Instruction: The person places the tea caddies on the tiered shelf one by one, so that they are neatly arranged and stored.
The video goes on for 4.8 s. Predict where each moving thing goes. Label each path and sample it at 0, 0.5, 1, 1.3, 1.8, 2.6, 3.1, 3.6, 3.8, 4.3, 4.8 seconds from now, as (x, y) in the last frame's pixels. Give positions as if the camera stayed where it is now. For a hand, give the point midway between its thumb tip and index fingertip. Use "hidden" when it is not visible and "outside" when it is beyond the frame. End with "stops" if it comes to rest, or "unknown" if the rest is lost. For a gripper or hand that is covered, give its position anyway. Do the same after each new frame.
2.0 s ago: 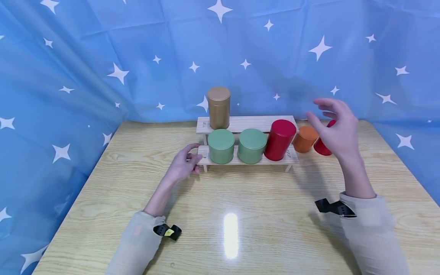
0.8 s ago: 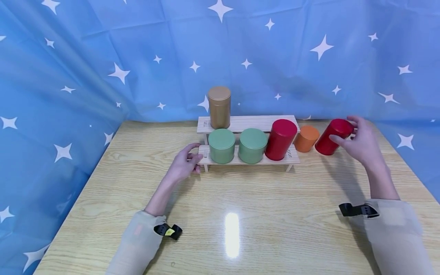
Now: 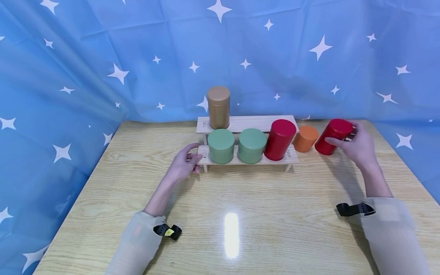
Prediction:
tall red tea caddy: (333, 136) (341, 125) (343, 112) (336, 106) (317, 96) (273, 98) (258, 103) (253, 107) stops
right hand: (344, 129) (353, 118) (355, 107) (347, 101) (328, 90) (282, 91) (264, 96) (258, 99) stops

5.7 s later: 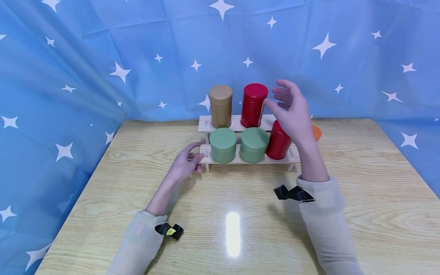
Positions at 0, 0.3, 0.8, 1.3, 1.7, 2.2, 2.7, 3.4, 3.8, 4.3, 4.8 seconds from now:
small orange tea caddy: (316, 134) (316, 134) (316, 134) (316, 134) (316, 134) (308, 139) (308, 139) (321, 124) (322, 114) (317, 105) (291, 107)
right hand: (277, 90) (292, 92) (315, 100) (327, 107) (318, 120) (313, 130) (313, 133) (328, 116) (327, 105) (312, 96) (293, 99)

